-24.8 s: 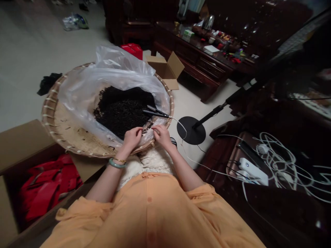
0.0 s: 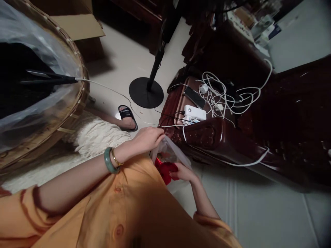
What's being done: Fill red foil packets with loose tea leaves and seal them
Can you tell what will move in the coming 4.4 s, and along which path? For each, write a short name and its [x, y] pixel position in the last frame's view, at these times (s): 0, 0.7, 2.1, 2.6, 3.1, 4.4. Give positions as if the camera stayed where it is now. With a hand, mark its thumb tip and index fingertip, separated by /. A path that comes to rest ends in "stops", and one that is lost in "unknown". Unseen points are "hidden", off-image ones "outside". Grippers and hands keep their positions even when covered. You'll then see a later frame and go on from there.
loose stack of red foil packets: [167, 171] [69, 117] hidden hidden hidden hidden
translucent plastic bag of packaging supplies: [172, 160] hidden [170, 161] [170, 161] [170, 161] [177, 167]
left hand: [164, 135]/[161, 139] outside/[11, 115] unknown
right hand: [166, 172]/[166, 171] [47, 115]/[62, 103] [163, 171]/[169, 168] unknown

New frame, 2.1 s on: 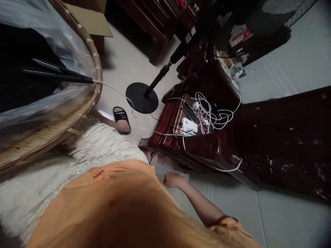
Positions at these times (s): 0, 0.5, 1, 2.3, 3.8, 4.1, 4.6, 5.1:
translucent plastic bag of packaging supplies: [168, 172] [168, 172] [168, 172] [174, 178] hidden hidden hidden hidden

